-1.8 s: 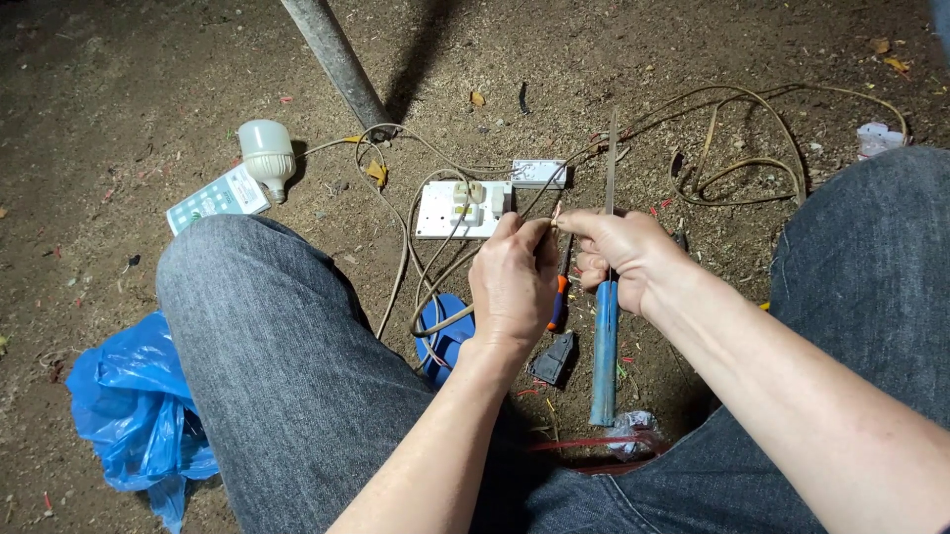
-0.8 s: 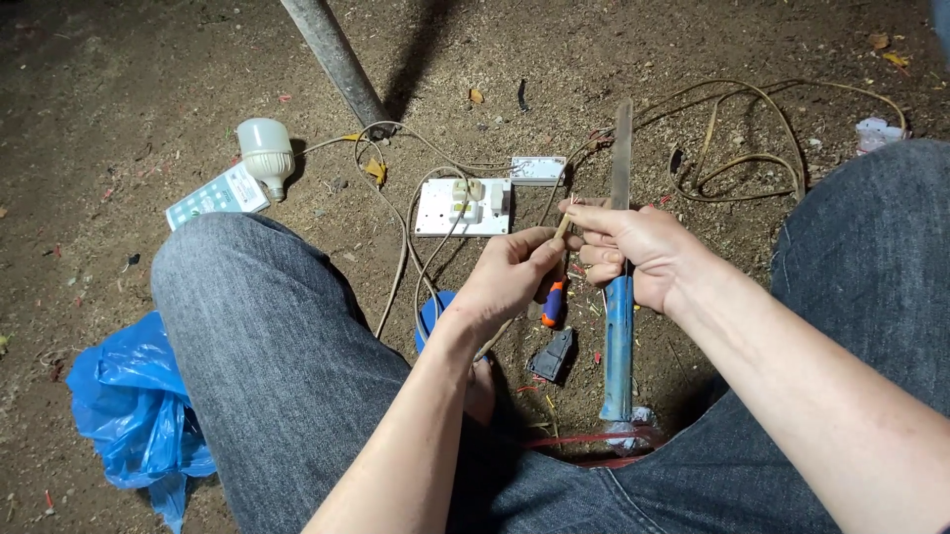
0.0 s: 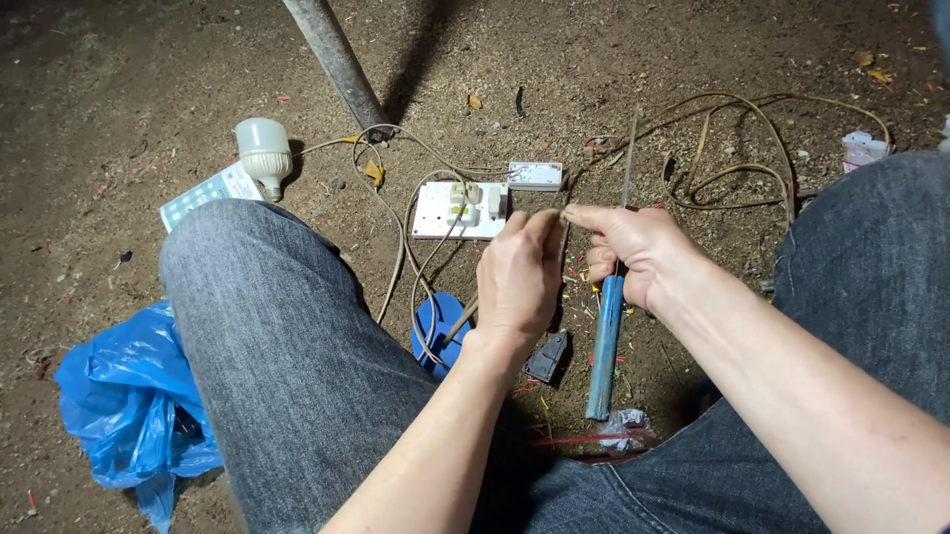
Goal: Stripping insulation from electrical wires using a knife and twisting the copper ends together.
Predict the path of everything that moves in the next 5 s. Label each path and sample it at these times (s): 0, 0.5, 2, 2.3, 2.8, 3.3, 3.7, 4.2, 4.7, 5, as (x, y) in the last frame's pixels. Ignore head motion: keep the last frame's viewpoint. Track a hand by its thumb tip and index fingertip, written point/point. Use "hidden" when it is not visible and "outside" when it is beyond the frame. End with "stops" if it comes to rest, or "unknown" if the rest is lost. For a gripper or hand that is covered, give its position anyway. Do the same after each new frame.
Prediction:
blue-handled knife: (615, 271) (611, 280) (594, 307) (586, 308) (574, 310) (576, 311) (577, 311) (635, 267) (606, 286) (601, 282)
beige electrical cable: (462, 319) (498, 404) (548, 437) (549, 436) (549, 435) (551, 432) (562, 409) (576, 398) (537, 416) (532, 413)
left hand: (555, 223)/(560, 222) (503, 207)/(524, 223) (511, 218)/(505, 239) (517, 222)/(500, 243) (517, 228)/(493, 239) (511, 230)/(486, 240) (516, 229)/(495, 237) (500, 226)/(492, 234) (491, 210)/(499, 231) (512, 211)/(528, 231)
right hand: (564, 210)/(594, 220) (551, 194)/(548, 219) (523, 228)/(518, 226) (518, 223)/(524, 228) (512, 229)/(544, 214) (511, 225)/(525, 217) (506, 226)/(523, 215) (604, 173)/(616, 176) (565, 188)/(569, 180) (552, 205)/(575, 194)

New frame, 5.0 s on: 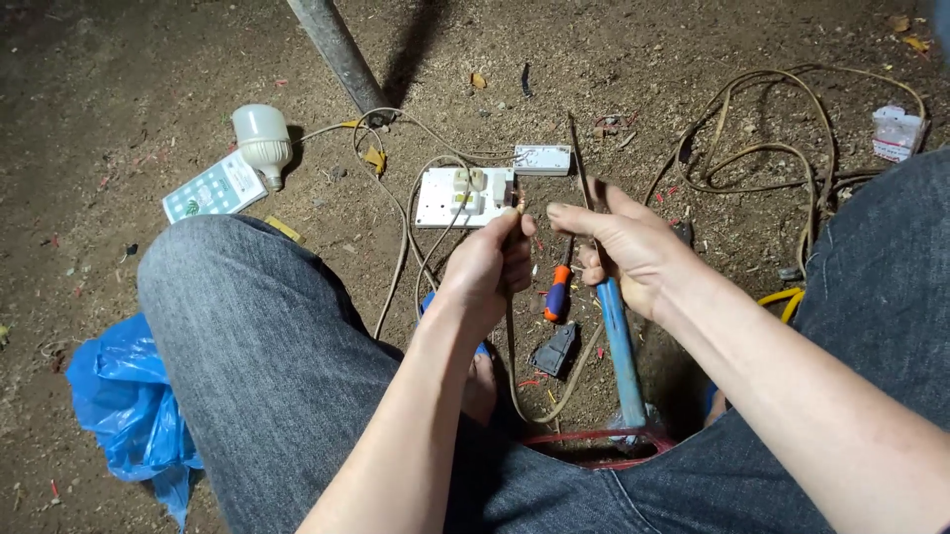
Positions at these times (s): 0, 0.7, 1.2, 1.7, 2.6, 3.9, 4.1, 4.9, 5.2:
blue-handled knife: (606, 282) (602, 272) (596, 276) (581, 299) (594, 282) (594, 278) (593, 251) (597, 274) (595, 273)
left hand: (511, 208)/(527, 230) (536, 219)/(526, 218) (539, 223)/(536, 216) (527, 243)/(525, 260) (522, 225)/(526, 237) (537, 235)/(532, 236) (539, 240)/(536, 238) (543, 231)/(543, 231) (535, 225)/(534, 226)
right hand: (552, 202)/(578, 187) (552, 220)/(587, 182) (548, 225)/(581, 192) (545, 245)/(582, 213) (554, 227)/(577, 181) (555, 229)/(578, 180) (561, 237)/(575, 174) (562, 234)/(585, 202) (555, 227)/(577, 205)

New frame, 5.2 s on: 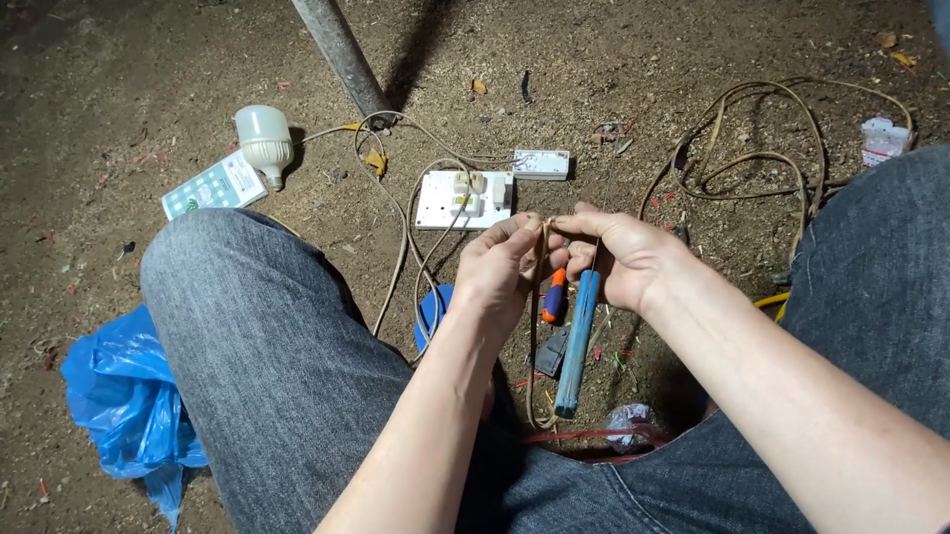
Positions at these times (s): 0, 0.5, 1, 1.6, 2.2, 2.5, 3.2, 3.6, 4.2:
blue-handled knife: (592, 271) (595, 270) (602, 272) (592, 308) (585, 312) (580, 312) (576, 311) stops
beige electrical cable: (531, 408) (534, 405) (516, 407) (513, 406) (510, 407) (510, 407) (509, 407) (510, 395) (504, 372)
left hand: (535, 223)/(534, 224) (543, 221)/(542, 217) (532, 223)/(532, 225) (509, 223)/(514, 222) (512, 224)/(511, 232) (517, 223)/(515, 232) (523, 225)/(522, 237) (514, 228)/(522, 230) (522, 232)/(528, 233)
right hand: (555, 225)/(575, 205) (562, 224)/(586, 199) (556, 187)/(573, 193) (529, 233)/(534, 217) (522, 238)/(528, 218) (517, 233)/(526, 218) (519, 232)/(532, 228) (517, 225)/(525, 224) (521, 223)/(533, 234)

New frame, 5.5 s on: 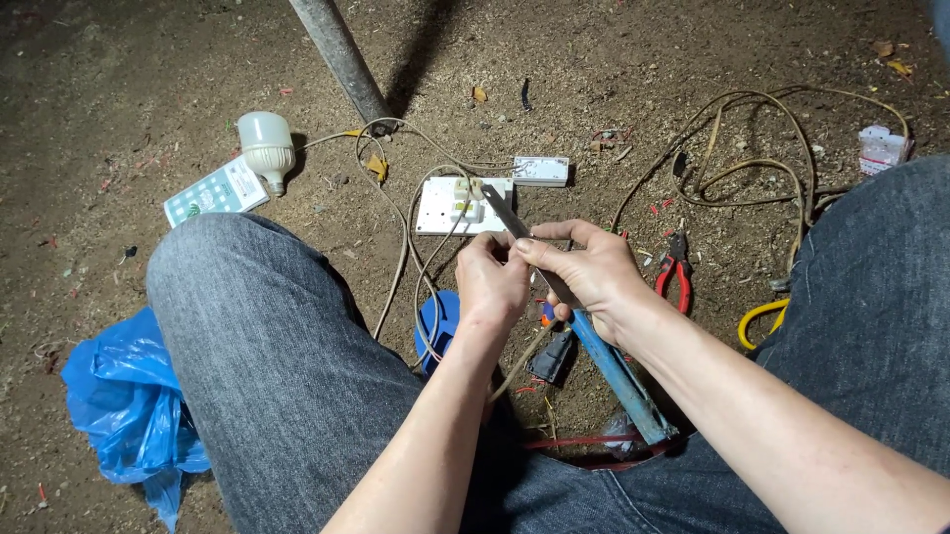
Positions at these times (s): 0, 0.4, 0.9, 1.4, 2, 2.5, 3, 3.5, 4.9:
blue-handled knife: (576, 317) (590, 305) (633, 286) (589, 307) (592, 308) (623, 291) (600, 303) (604, 305) (636, 277)
beige electrical cable: (508, 380) (621, 181) (502, 387) (498, 393) (501, 398) (507, 402) (509, 402) (511, 406) (527, 402)
left hand: (522, 249)/(524, 254) (516, 250)/(518, 254) (511, 227)/(513, 229) (509, 223)/(509, 222) (514, 226)/(515, 222) (507, 220)/(512, 218) (507, 221)/(513, 218) (508, 226)/(515, 220) (507, 212)/(501, 209)
right hand: (523, 242)/(542, 238) (546, 225)/(562, 238) (607, 210)/(639, 211) (518, 244)/(529, 209) (522, 240)/(528, 213) (558, 194)/(555, 183) (521, 245)/(528, 207) (521, 241)/(525, 212) (602, 165)/(534, 199)

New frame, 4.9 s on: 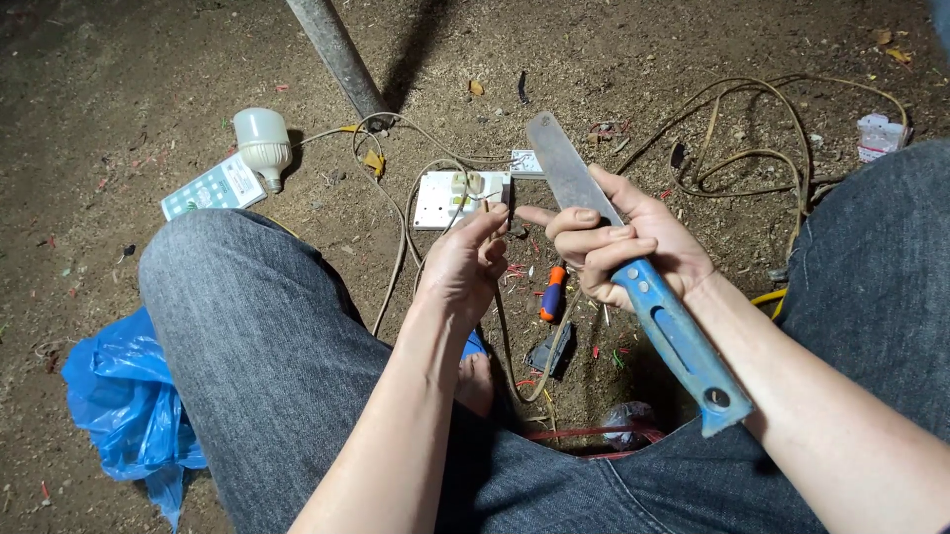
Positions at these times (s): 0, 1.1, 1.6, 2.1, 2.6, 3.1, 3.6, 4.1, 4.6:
blue-handled knife: (632, 273) (619, 296) (608, 299) (605, 301) (620, 289) (636, 284) (633, 282) (612, 285) (603, 276)
beige electrical cable: (524, 399) (514, 393) (522, 398) (502, 389) (520, 390) (526, 263) (507, 325) (538, 382) (536, 384)
left hand: (503, 209)/(497, 206) (510, 215)/(502, 206) (506, 212)/(509, 208) (503, 207)/(504, 212) (531, 218)/(528, 215) (548, 210)/(531, 203) (502, 192)/(505, 190) (496, 189)/(505, 189) (511, 204)/(519, 203)
right hand: (598, 160)/(530, 196) (572, 193)/(549, 228) (560, 185)/(547, 219) (553, 193)/(559, 231) (571, 162)/(582, 214) (599, 166)/(557, 187) (597, 164)/(538, 172) (570, 145)/(570, 200) (567, 166)/(569, 212)

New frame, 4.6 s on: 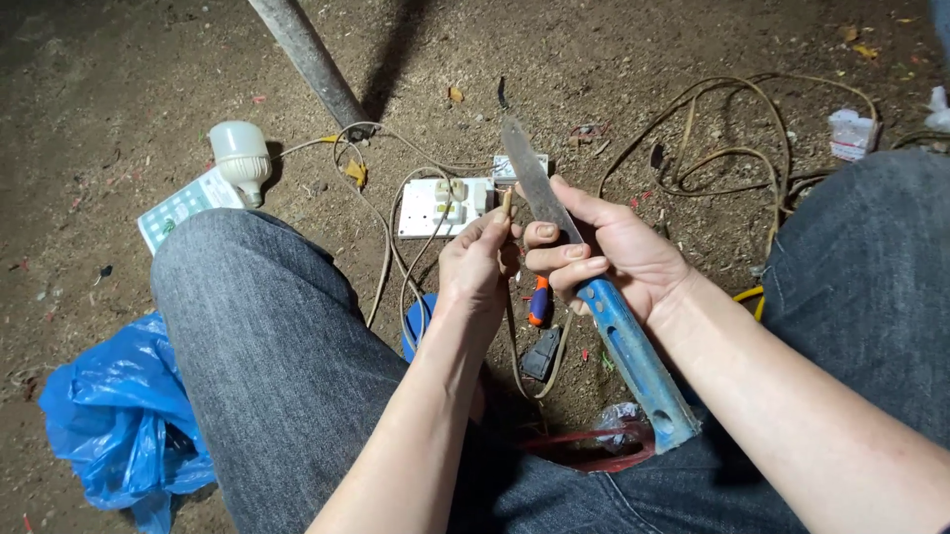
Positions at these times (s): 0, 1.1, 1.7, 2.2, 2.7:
blue-handled knife: (595, 286) (594, 294) (585, 303) (587, 296) (588, 294)
beige electrical cable: (531, 395) (504, 362) (503, 354) (508, 342) (505, 339)
left hand: (500, 214)/(508, 212) (502, 227)/(493, 220) (498, 221)/(490, 225) (487, 211)/(489, 211) (490, 196)/(490, 209)
right hand: (556, 176)/(559, 223) (561, 196)/(570, 241) (542, 210)/(558, 253) (543, 202)/(559, 244) (549, 197)/(563, 241)

